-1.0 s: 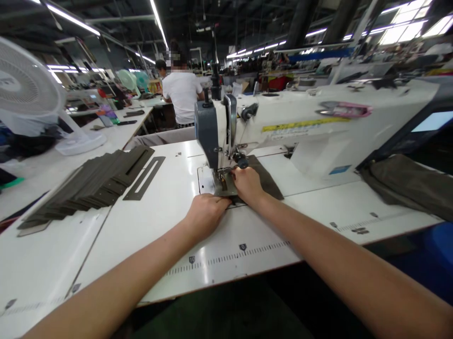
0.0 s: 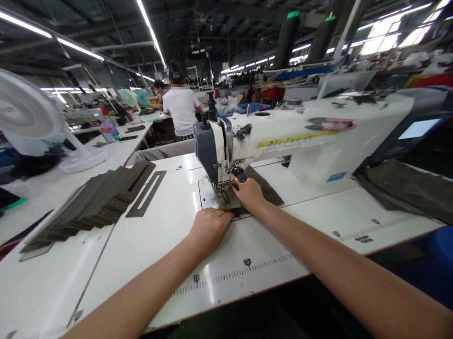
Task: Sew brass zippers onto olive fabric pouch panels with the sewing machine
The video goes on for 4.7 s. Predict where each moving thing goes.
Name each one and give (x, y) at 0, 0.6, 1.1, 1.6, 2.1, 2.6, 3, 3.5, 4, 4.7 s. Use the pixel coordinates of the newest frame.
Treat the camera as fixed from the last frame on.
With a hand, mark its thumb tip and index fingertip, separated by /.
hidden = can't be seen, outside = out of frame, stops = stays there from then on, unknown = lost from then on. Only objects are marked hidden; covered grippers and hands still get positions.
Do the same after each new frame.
olive fabric pouch panel with brass zipper: (252, 190) (251, 188) (252, 185) (249, 190) (250, 190) (249, 190) (249, 186) (246, 184) stops
left hand: (228, 218)/(233, 218) (225, 218)/(233, 217) (226, 222)/(234, 223) (224, 222)/(231, 216) (223, 218)/(231, 215) (226, 219)/(233, 216) (225, 213)/(231, 211) (221, 202)/(227, 200) (220, 202)/(224, 202) (221, 198)/(221, 201)
right hand: (233, 186)/(233, 187) (228, 187)/(231, 190) (233, 190)/(232, 192) (243, 214)/(231, 214) (243, 217)/(231, 213) (240, 224)/(238, 224) (239, 220)/(236, 219) (234, 212)/(228, 204) (232, 201)/(224, 197) (229, 198)/(223, 198)

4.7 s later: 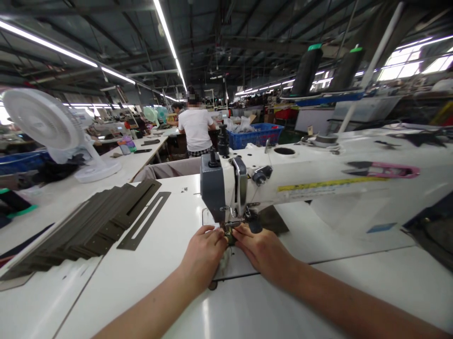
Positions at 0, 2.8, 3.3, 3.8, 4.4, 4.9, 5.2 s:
olive fabric pouch panel with brass zipper: (259, 221) (272, 248) (269, 243) (273, 258) (270, 238) (278, 246) (277, 242)
left hand: (228, 242)/(229, 244) (315, 329)/(325, 302) (313, 330)/(324, 289) (224, 249)/(228, 244) (220, 240)/(226, 242) (226, 245)/(231, 247) (227, 244)/(230, 246)

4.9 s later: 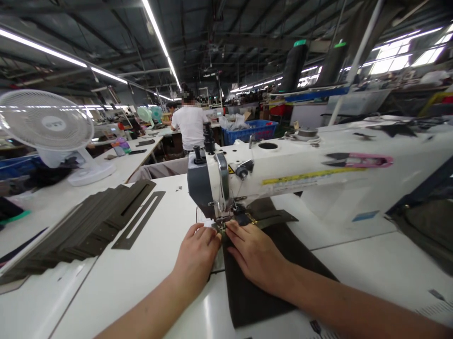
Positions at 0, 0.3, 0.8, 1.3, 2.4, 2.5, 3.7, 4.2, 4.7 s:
olive fabric pouch panel with brass zipper: (268, 237) (267, 234) (269, 233) (268, 232) (245, 299) (244, 297) (252, 250) (259, 273) (260, 274)
left hand: (218, 240)/(223, 241) (219, 238)/(223, 241) (220, 236)/(222, 239) (218, 234)/(220, 239) (227, 263)/(237, 262) (225, 258)/(236, 257) (212, 236)/(214, 238) (221, 264)/(234, 251) (221, 265)/(230, 255)
right hand: (232, 246)/(225, 233) (231, 245)/(225, 232) (231, 242)/(224, 231) (231, 239)/(224, 231) (251, 258)/(248, 269) (251, 252)/(250, 263) (217, 306)/(217, 287) (258, 223)/(253, 223) (260, 215)/(267, 215)

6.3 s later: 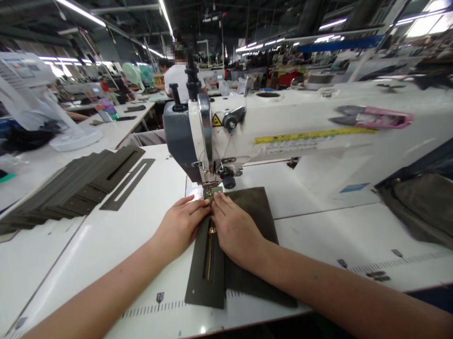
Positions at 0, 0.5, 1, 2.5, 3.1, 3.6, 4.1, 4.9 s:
olive fabric pouch panel with brass zipper: (239, 243) (241, 242) (239, 231) (237, 209) (233, 202) (231, 206) (235, 204) (237, 195)
left hand: (201, 218)/(212, 213) (206, 217)/(214, 210) (204, 216)/(212, 208) (202, 216)/(214, 210) (197, 228)/(212, 213) (199, 228)/(214, 216) (198, 227)/(211, 216) (199, 217)/(212, 209)
right hand: (214, 217)/(209, 202) (217, 213)/(209, 200) (215, 217)/(209, 201) (219, 241)/(205, 232) (217, 211)/(215, 208) (214, 195)/(219, 196) (212, 211)/(209, 204) (212, 227)/(208, 206)

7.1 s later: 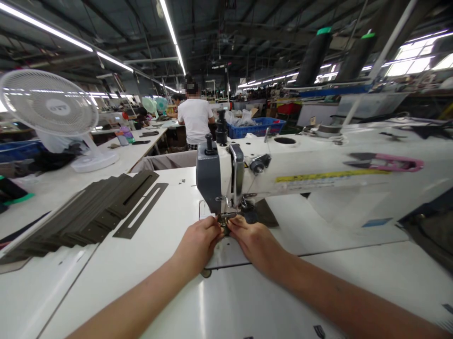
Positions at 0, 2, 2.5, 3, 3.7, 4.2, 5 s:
olive fabric pouch panel with brass zipper: (251, 215) (264, 244) (262, 244) (270, 243) (268, 239) (270, 239) (269, 235)
left hand: (221, 232)/(223, 238) (272, 300)/(289, 284) (222, 246)/(227, 234) (221, 237)/(225, 236) (220, 232)/(223, 236) stops

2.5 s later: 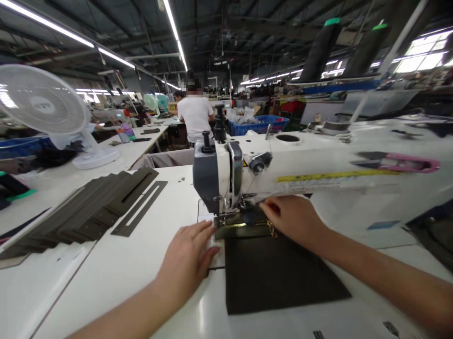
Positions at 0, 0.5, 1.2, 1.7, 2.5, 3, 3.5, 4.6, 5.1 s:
olive fabric pouch panel with brass zipper: (260, 245) (269, 244) (267, 240) (268, 240) (268, 236) (279, 254) (296, 326) outside hidden
left hand: (219, 246)/(225, 235) (218, 237)/(223, 236) (218, 231)/(220, 236) (218, 231)/(221, 235) (217, 230)/(221, 233) (226, 262)/(222, 231) (230, 286)/(226, 272) outside outside
right hand: (254, 211)/(259, 220) (233, 236)/(227, 232) (231, 230)/(223, 227) (231, 228)/(225, 228) (232, 229)/(225, 229) (238, 254)/(249, 219) (344, 283)/(341, 287) outside unknown

